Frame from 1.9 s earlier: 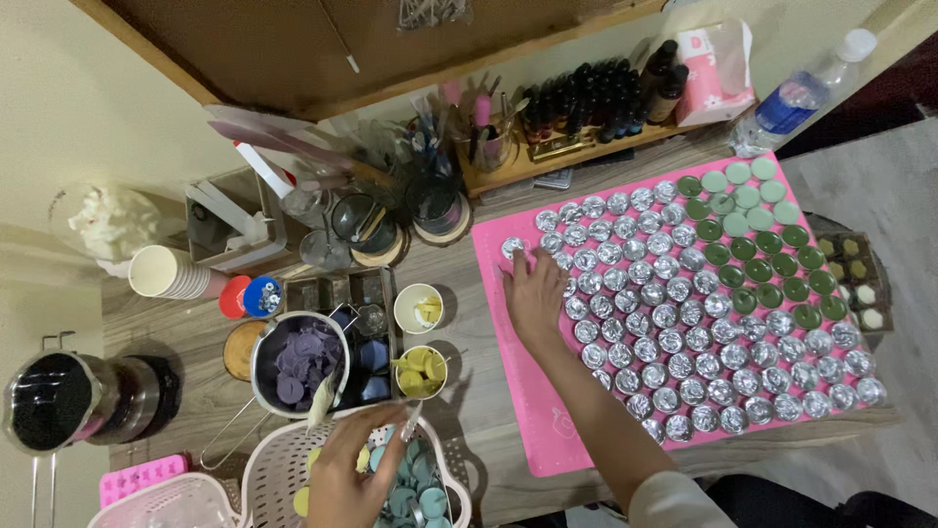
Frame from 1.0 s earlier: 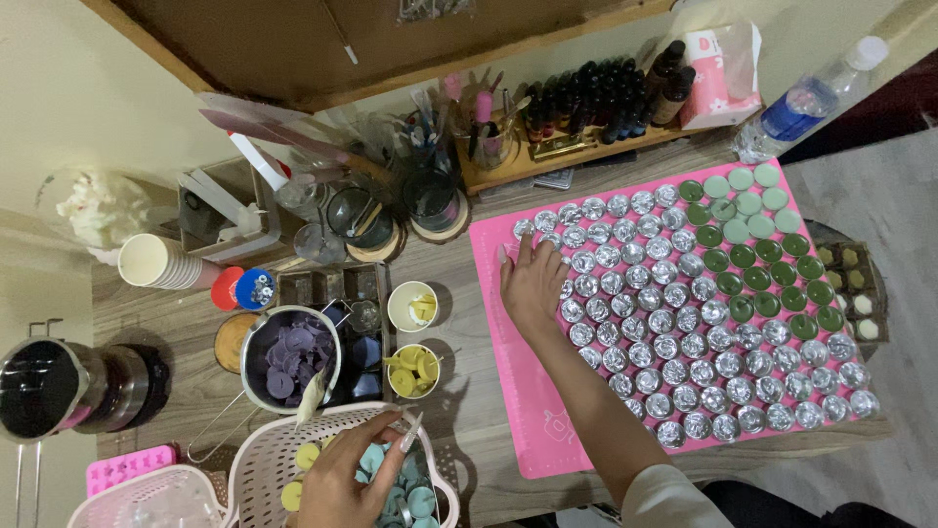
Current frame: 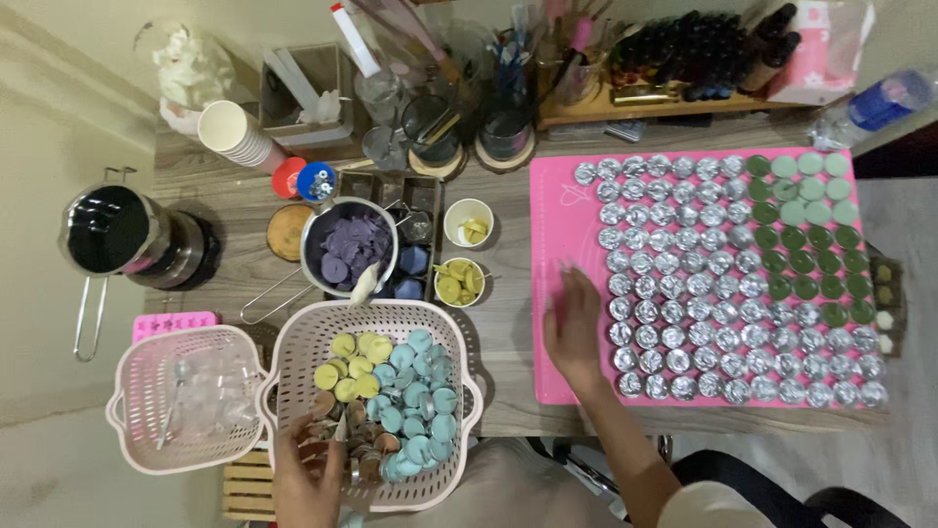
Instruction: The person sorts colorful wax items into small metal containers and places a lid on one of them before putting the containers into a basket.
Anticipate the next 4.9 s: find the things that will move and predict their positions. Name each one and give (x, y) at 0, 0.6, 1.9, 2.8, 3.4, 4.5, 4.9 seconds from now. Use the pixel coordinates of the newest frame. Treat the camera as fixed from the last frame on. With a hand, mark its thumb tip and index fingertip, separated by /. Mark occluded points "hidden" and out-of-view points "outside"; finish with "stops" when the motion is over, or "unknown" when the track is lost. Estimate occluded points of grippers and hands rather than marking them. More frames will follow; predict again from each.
small silver tealight cup: hidden hidden (346, 379) (307, 368) (317, 375) (359, 365) (283, 365)
yellow wax disc: hidden hidden (367, 364) (354, 344) (367, 349) (389, 356) (478, 219)
left hand: (339, 440)/(309, 416) (345, 426)/(322, 398) (338, 366)/(331, 346) (286, 367)/(310, 344) (289, 378)/(320, 351) (346, 394)/(343, 347) (318, 381)/(277, 324)
right hand: (549, 308)/(564, 270) (562, 265)/(582, 229) (400, 386)/(405, 364) (323, 380)/(333, 366) (335, 386)/(342, 376) (376, 375)/(366, 374) (460, 231)/(469, 233)

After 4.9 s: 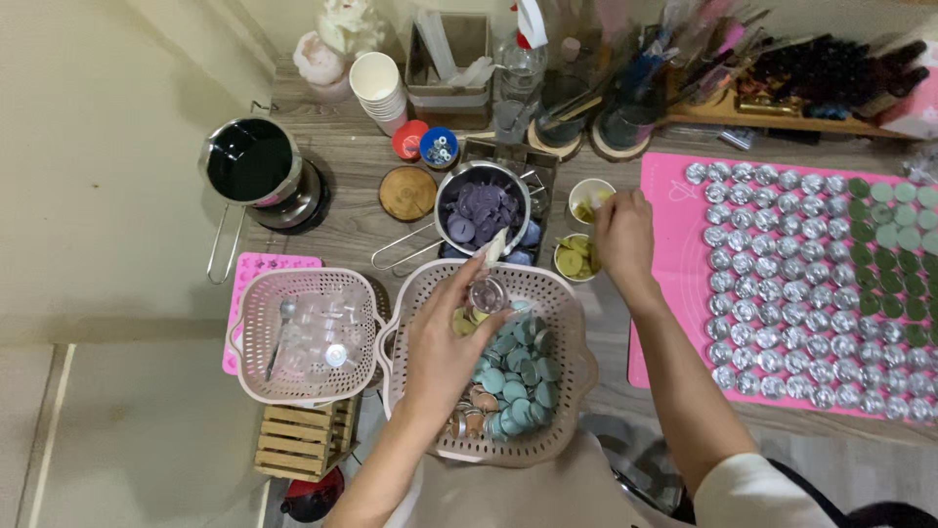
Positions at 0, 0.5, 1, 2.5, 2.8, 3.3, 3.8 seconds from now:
small silver tealight cup: (487, 295) (532, 290) (677, 251) (689, 189) stops
left hand: (510, 316)/(483, 256) (525, 298)/(529, 266) (601, 284)/(600, 254) (482, 355)/(463, 334) (443, 341)/(422, 322) (430, 337)/(414, 323) (458, 331)/(460, 317)
right hand: (603, 204)/(609, 207) (551, 298)/(530, 312) (681, 272)/(666, 274) (707, 219)/(684, 219) (690, 282)/(679, 283) (579, 313)/(576, 302) (491, 341)/(502, 341)

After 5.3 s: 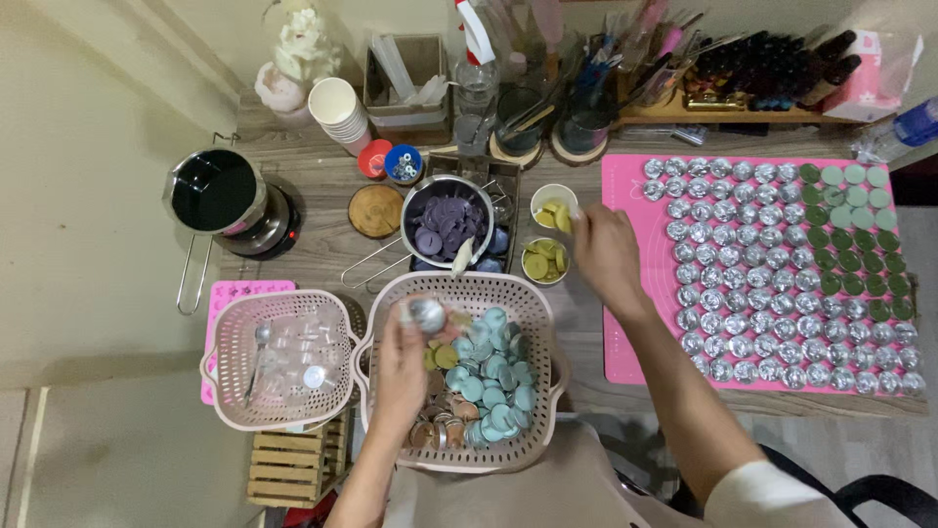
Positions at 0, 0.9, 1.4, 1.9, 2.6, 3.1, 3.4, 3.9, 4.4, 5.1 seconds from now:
small silver tealight cup: (425, 315) (571, 313) (650, 213) (647, 198) (654, 202) stops
yellow wax disc: (564, 219) (548, 198) stops
left hand: (414, 317)/(438, 305) (585, 346)/(565, 260) (587, 313)/(550, 231) (569, 319)/(539, 255) (524, 338)/(503, 292) (452, 361)/(428, 329) (460, 332)/(440, 307) (470, 321)/(453, 303) (446, 318)/(456, 305) (450, 323)/(460, 306)
right hand: (577, 213)/(582, 224) (588, 319)/(554, 310) (645, 221)/(632, 222) (638, 202)/(623, 215) (636, 202)/(626, 204) (655, 244)/(651, 248) (600, 295)/(600, 284) (574, 312)/(580, 295) (495, 344)/(505, 307) (486, 340)/(490, 325)

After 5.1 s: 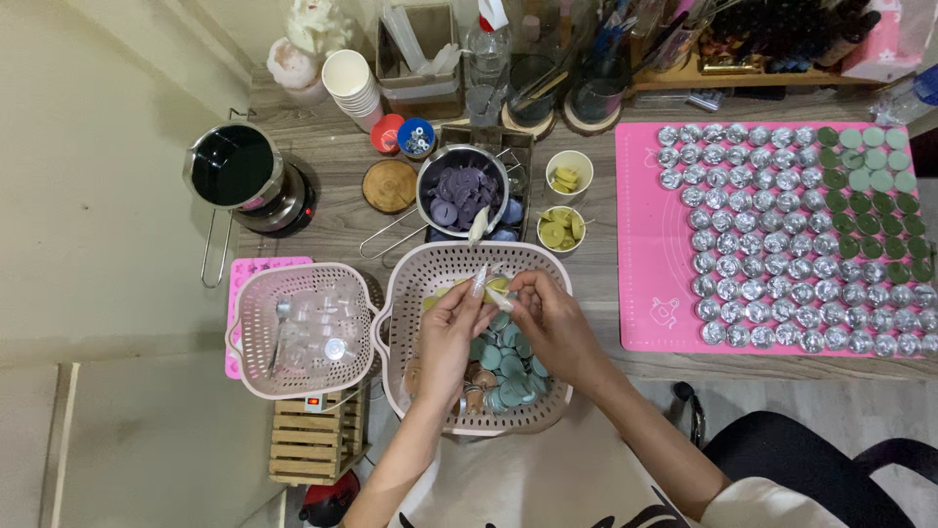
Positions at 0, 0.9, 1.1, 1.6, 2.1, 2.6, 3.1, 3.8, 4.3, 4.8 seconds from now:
small silver tealight cup: (494, 292) (508, 303) (512, 302) (516, 308) (449, 300) (444, 299) (470, 282) (544, 278) (631, 292) (659, 207)
yellow wax disc: (497, 289) (512, 304) (517, 306) (529, 311) (639, 230) (563, 178) stops
left hand: (475, 292)/(484, 277) (500, 300)/(504, 283) (510, 300)/(506, 288) (508, 292)/(521, 323) (425, 288)/(456, 298) (421, 293)/(454, 311) (475, 291)/(468, 266) (560, 309)/(529, 256) (650, 330)/(613, 256) (598, 306)/(565, 243)
right hand: (511, 307)/(515, 292) (521, 299)/(524, 309) (524, 303)/(522, 312) (538, 299)/(534, 323) (644, 224)/(644, 246) (571, 170)/(582, 175) (681, 146)/(693, 217) (686, 213)/(673, 262) (646, 298)/(625, 305) (656, 205)/(642, 207)

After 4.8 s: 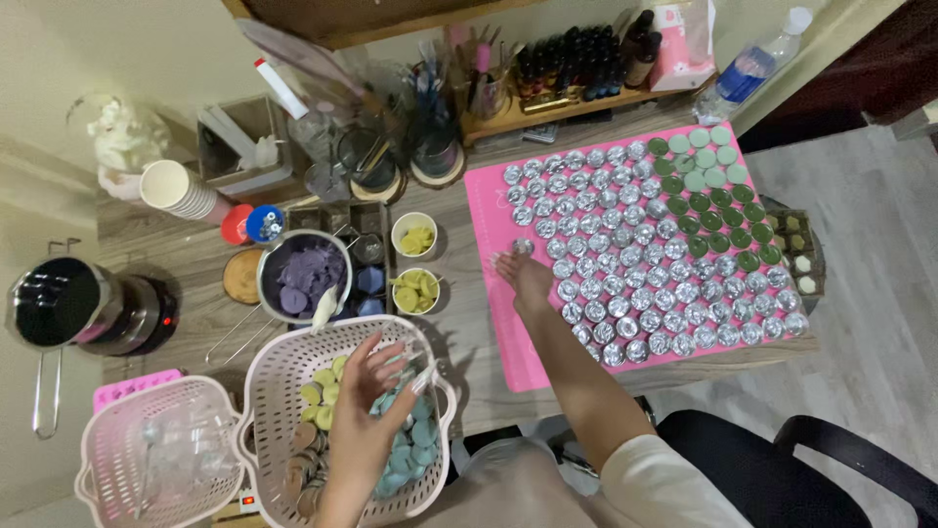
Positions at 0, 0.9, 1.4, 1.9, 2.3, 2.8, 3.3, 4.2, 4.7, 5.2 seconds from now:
small silver tealight cup: hidden hidden hidden hidden (291, 404) (281, 427) (271, 424) (260, 439) (283, 442) (296, 411)
yellow wax disc: hidden hidden hidden hidden (314, 390) (315, 409) (305, 404) (297, 416) (323, 420) (345, 385)
left hand: (417, 389)/(378, 332) (396, 419)/(367, 387) (314, 425)/(279, 412) (297, 404)/(292, 392) (286, 402)/(295, 382) (288, 412)/(319, 400) (252, 418)/(288, 380) (246, 420)/(298, 397) (277, 418)/(319, 425) (281, 392)/(326, 409)
right hand: (519, 247)/(508, 251) (528, 248)/(518, 256) (458, 343)/(453, 343) (401, 362)/(401, 355) (338, 415)/(350, 403) (296, 440)/(306, 413) (296, 452)/(292, 404) (295, 437)/(303, 403) (309, 445)/(305, 431) (346, 394)/(350, 391)

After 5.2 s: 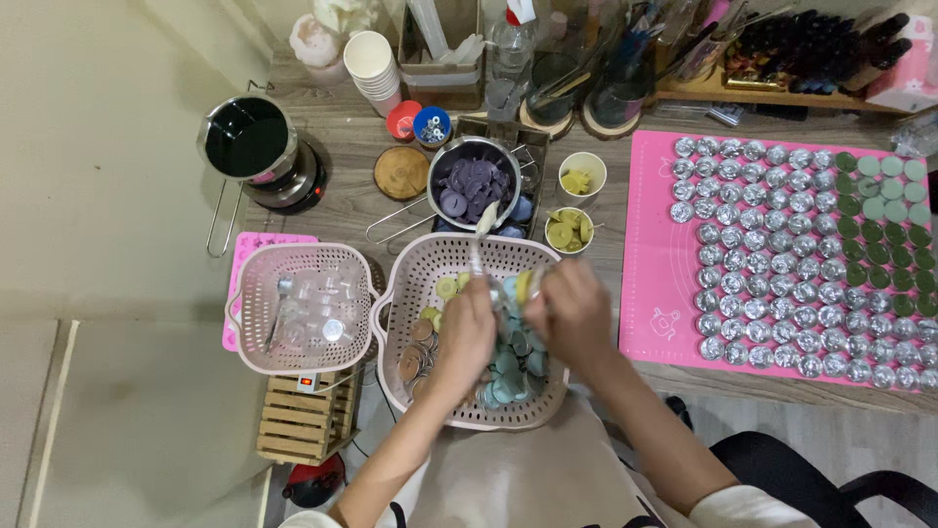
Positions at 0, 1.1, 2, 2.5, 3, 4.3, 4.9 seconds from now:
small silver tealight cup: (491, 293) (647, 267) (683, 233) stops
yellow wax disc: (525, 287) (589, 174) stops
small silver tealight cup: hidden hidden hidden hidden hidden (493, 297) (507, 272)
yellow wax disc: hidden hidden hidden hidden (476, 287) (498, 295) (519, 286)
left hand: (475, 272)/(496, 304) (607, 301)/(582, 235) (529, 320)/(503, 280) (466, 319)/(444, 296) (475, 293)/(465, 276) (492, 296)/(498, 283) (481, 315)/(488, 269)
right hand: (539, 294)/(549, 292) (638, 292)/(623, 297) (656, 237)/(652, 243) (615, 289)/(625, 272) (582, 292)/(589, 275) (521, 298)/(522, 312) (546, 287)/(544, 307)

